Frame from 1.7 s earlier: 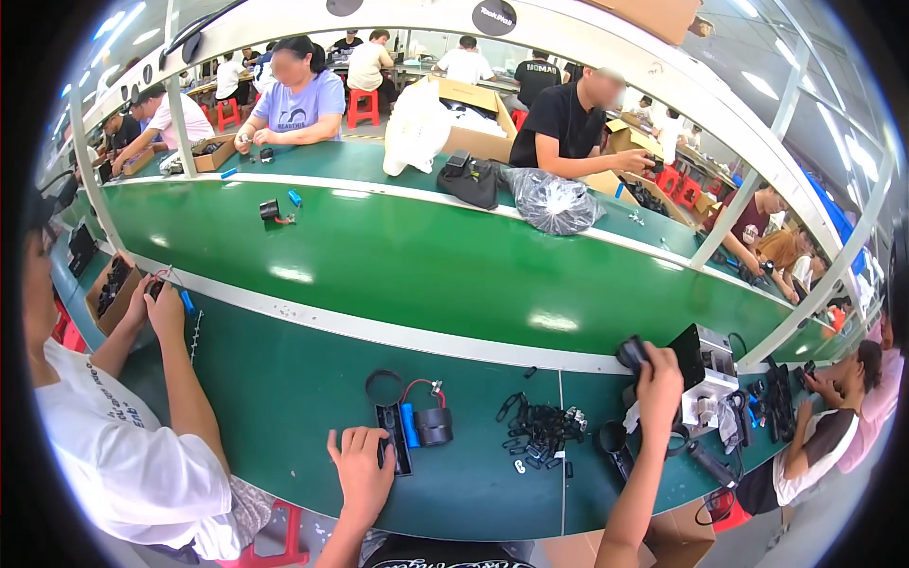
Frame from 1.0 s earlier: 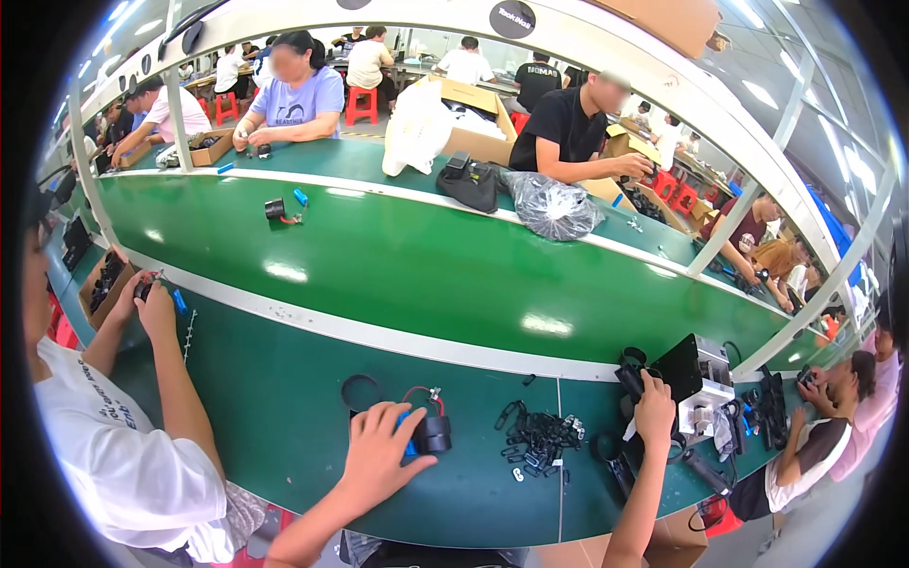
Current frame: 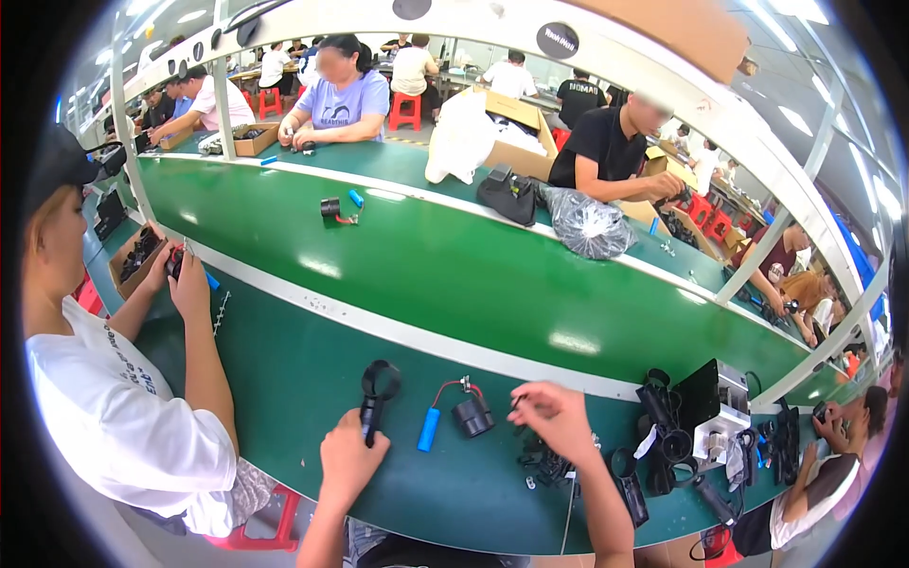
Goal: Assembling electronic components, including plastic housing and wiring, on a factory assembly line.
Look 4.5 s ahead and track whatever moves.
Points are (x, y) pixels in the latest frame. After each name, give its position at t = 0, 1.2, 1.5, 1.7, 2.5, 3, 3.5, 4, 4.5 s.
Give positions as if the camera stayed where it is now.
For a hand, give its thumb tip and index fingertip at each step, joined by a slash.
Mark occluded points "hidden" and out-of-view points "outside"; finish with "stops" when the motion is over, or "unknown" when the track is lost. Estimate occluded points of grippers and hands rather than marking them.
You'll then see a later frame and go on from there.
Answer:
black fan housing with ring top: (374, 406) (571, 363) (584, 371) (583, 374) (580, 366) (578, 359) (581, 366) (576, 354) (586, 371)
small black oval plastic insert: (518, 402) (588, 397) (574, 415) (575, 412) (576, 398) (567, 393) hidden hidden hidden
left hand: (380, 438)/(362, 414) (544, 424)/(547, 385) (548, 443)/(552, 386) (547, 446)/(552, 385) (550, 437)/(546, 376) (540, 435)/(542, 367) (546, 449)/(542, 380) (542, 419)/(536, 362) (550, 418)/(552, 394)
right hand: (524, 405)/(516, 395) (573, 418)/(588, 392) (559, 429)/(572, 415) (566, 427)/(572, 413) (564, 424)/(583, 409) (553, 422)/(565, 401) (553, 420)/(566, 406) (542, 416)/(551, 389) (554, 406)/(563, 376)

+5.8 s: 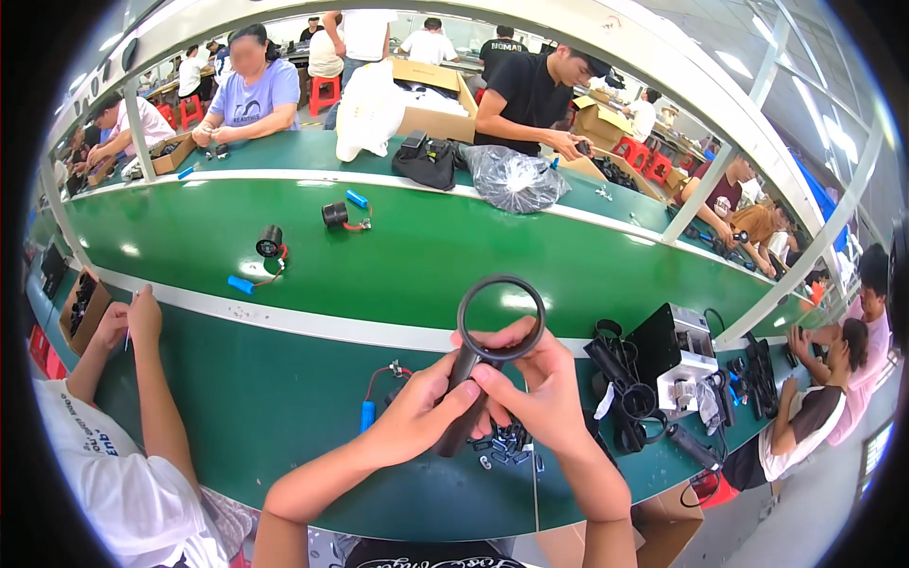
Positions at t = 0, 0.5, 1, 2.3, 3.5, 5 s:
black fan housing with ring top: (469, 366) (475, 376) (467, 356) (477, 397) (461, 444) (408, 457)
small white plastic button piece: (484, 461) (484, 461) hidden (502, 401) (458, 450) hidden
left hand: (478, 380)/(490, 361) (473, 387)/(484, 361) (478, 392)/(472, 349) (488, 432)/(490, 388) (466, 468)/(471, 434) (405, 461)/(414, 457)
right hand: (478, 374)/(491, 338) (489, 400)/(508, 358) (486, 462)/(486, 454) (493, 415)/(506, 389) (483, 469)/(468, 449) (404, 460)/(416, 423)

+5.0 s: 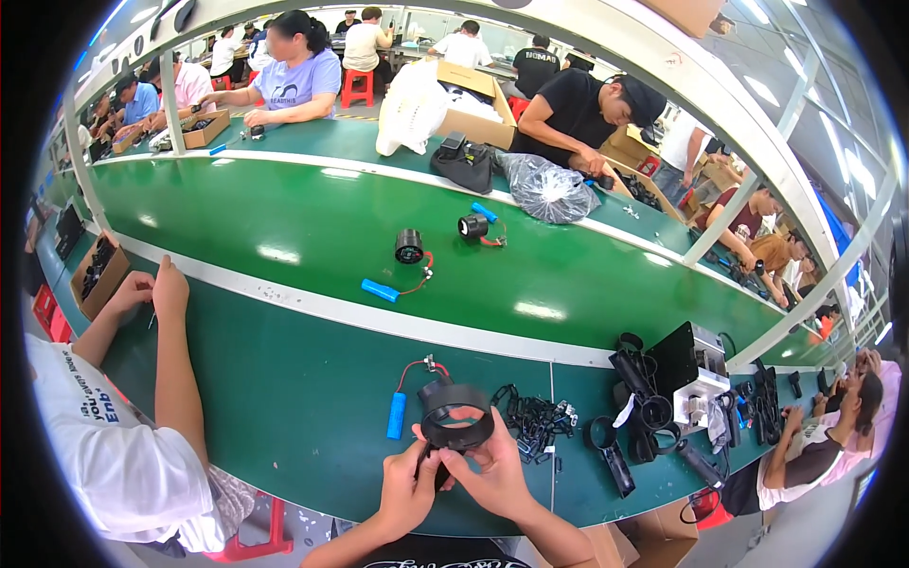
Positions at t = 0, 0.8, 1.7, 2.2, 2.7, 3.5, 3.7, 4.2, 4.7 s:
black fan housing with ring top: (443, 447) (357, 416) (381, 413) (388, 419) (399, 420) (386, 459) (384, 467) (402, 472) (376, 476)
black fan motor with wired blue battery: (436, 393) (439, 405) (444, 406) (444, 406) (444, 406) (441, 393) (431, 397) (441, 421) (415, 438)
black fan motor with wired blue battery: (409, 246) (409, 246) (459, 270) (475, 346) (448, 347) (461, 349) stops
small white plastic button piece: hidden (358, 407) (380, 404) (388, 412) (398, 415) (385, 453) (382, 461) (399, 469) (374, 472)
left hand: (439, 452)/(447, 449) (351, 413)/(372, 413) (376, 414)/(385, 419) (385, 420)/(398, 423) (395, 424)/(403, 434) (383, 461)/(390, 472) (376, 471)/(378, 478) (397, 480)/(390, 485) (372, 483)/(363, 485)
right hand: (442, 450)/(456, 414) (435, 422)/(440, 377) (462, 283)/(471, 260) (480, 343)/(492, 339) (429, 338)/(424, 322) (461, 386)/(434, 364) (447, 414)/(429, 356) (433, 458)/(430, 384) (422, 462)/(407, 405)

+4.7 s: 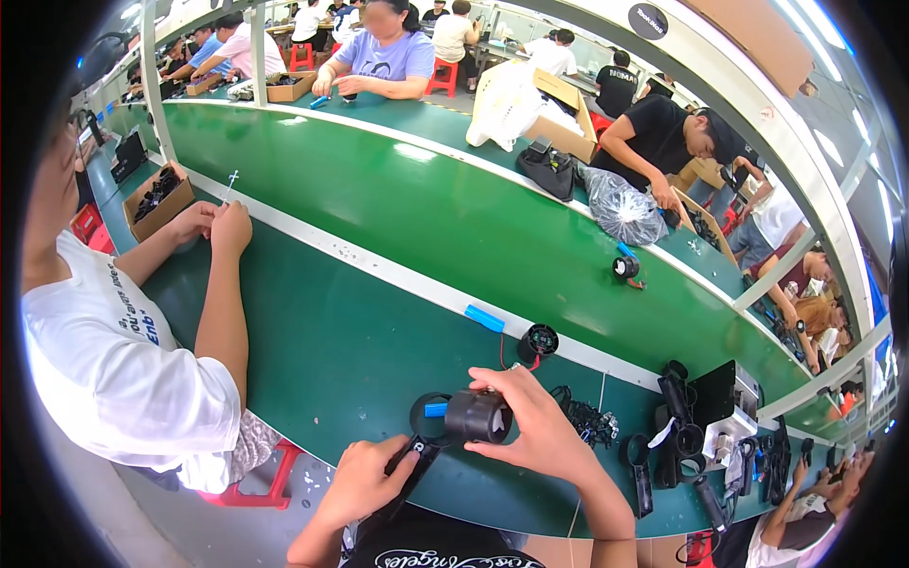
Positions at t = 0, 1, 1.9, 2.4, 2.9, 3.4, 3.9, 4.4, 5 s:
black fan housing with ring top: (419, 452) (457, 463) (427, 432) (460, 401) (479, 406) (499, 397) (500, 405) (497, 433) (489, 431)
black fan motor with wired blue battery: (477, 417) (482, 415) (522, 382) (517, 357) (509, 350) (524, 338) (524, 350) (524, 387) (503, 379)
small white plastic button piece: (418, 447) hidden (426, 426) (461, 394) (483, 396) hidden hidden hidden hidden
left hand: (414, 458)/(402, 459) (460, 453)/(450, 459) (422, 435)/(412, 441) (457, 403)/(451, 407) (480, 402)/(469, 414) (501, 388)/(491, 396) (504, 397)/(497, 394) (499, 430)/(493, 424) (485, 422)/(497, 421)
right hand: (475, 443)/(477, 384) (476, 451)/(470, 383) (521, 376)/(526, 349) (511, 380)/(520, 324) (478, 358)/(536, 335) (502, 332)/(560, 323) (505, 366)/(560, 320) (501, 402)/(503, 355) (487, 369)/(481, 363)

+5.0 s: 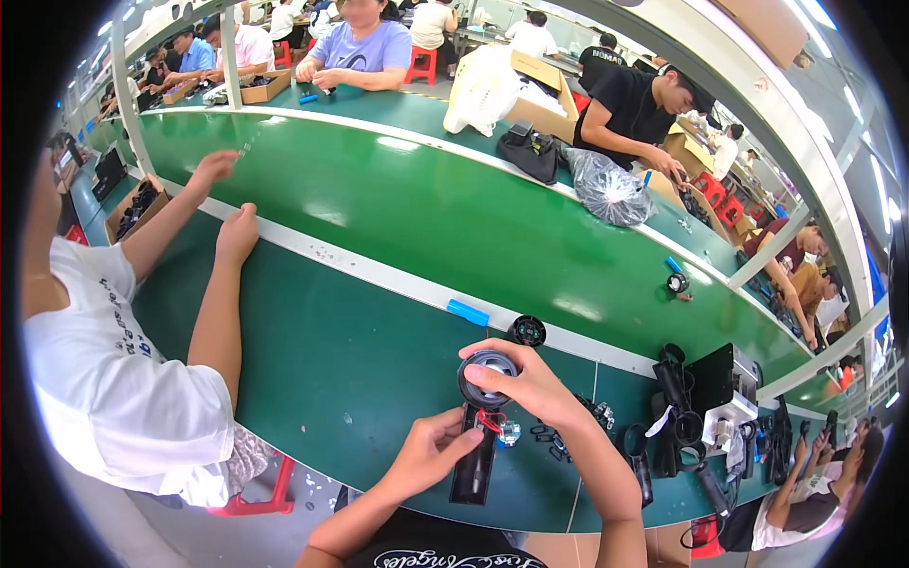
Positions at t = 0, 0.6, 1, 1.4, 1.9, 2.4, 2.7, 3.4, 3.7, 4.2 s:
black fan housing with ring top: (477, 432) (468, 443) (466, 445) (486, 459) (487, 469) (500, 472) (509, 468) (510, 470) (521, 477) (534, 489)
black fan motor with wired blue battery: (487, 379) (483, 392) (471, 389) (489, 404) (485, 410) (502, 411) (504, 411) (520, 406) (532, 416) (540, 427)
small white plastic button piece: hidden (467, 439) (462, 437) (479, 456) (487, 462) (495, 467) (499, 465) (507, 461) (518, 472) (530, 485)
left hand: (472, 424)/(485, 421) (439, 381)/(498, 412) (428, 386)/(489, 414) (436, 397)/(500, 418) (437, 408)/(493, 416) (467, 406)/(502, 408) (482, 406)/(502, 374) (521, 414)/(519, 376) (536, 421)/(534, 392) (542, 461)/(539, 391)
right hand: (468, 370)/(464, 363) (491, 365)/(470, 356) (493, 460)/(514, 414) (521, 443)/(520, 429) (496, 490)/(502, 473) (521, 452)/(520, 428) (532, 457)/(532, 438) (559, 456)/(548, 437) (559, 450)/(549, 432) (567, 458)/(564, 438)

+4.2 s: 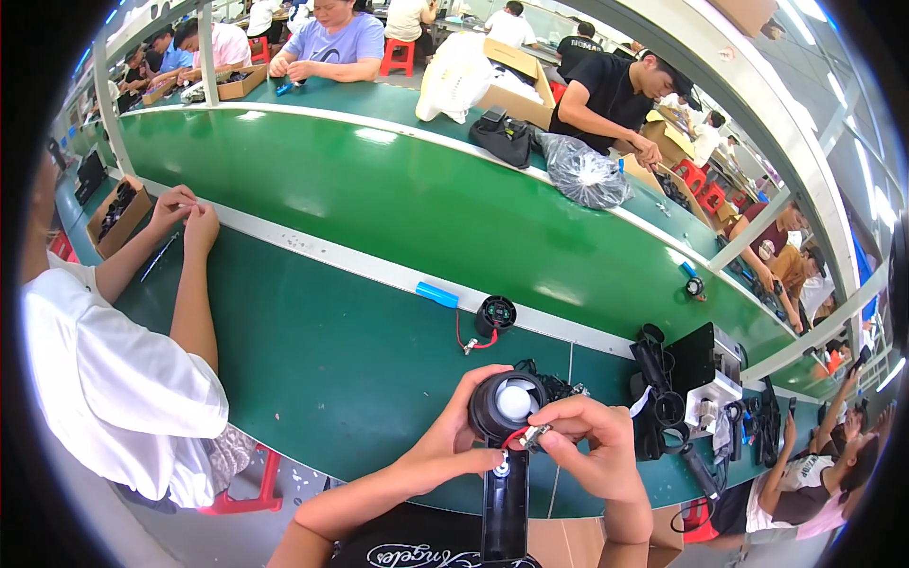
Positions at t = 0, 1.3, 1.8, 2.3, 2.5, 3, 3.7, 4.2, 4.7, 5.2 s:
black fan housing with ring top: (506, 471) (522, 468) (527, 467) (531, 470) (530, 472) (545, 470) (550, 483) (545, 487) (536, 475) (529, 483)
black fan motor with wired blue battery: (508, 406) (517, 399) (528, 396) (533, 398) (534, 399) (538, 398) (539, 410) (530, 412) (528, 399) (533, 400)
small white plastic button piece: (501, 467) (517, 460) (523, 459) (526, 462) (525, 463) hidden hidden hidden hidden hidden
left hand: (512, 441)/(507, 369) (521, 441)/(510, 366) (531, 433)/(519, 367) (535, 435)/(529, 376) (530, 440)/(530, 378) (522, 439)/(532, 376) (535, 457)/(531, 374) (530, 476)/(520, 372) (502, 453)/(521, 370) (499, 454)/(527, 380)
right hand: (538, 438)/(533, 417) (541, 440)/(533, 416) (544, 437)/(551, 421) (551, 438)/(561, 433) (550, 442)/(561, 437) (559, 442)/(573, 435) (558, 473)/(569, 467) (560, 481)/(556, 467) (560, 462)/(550, 443) (547, 463)/(540, 452)

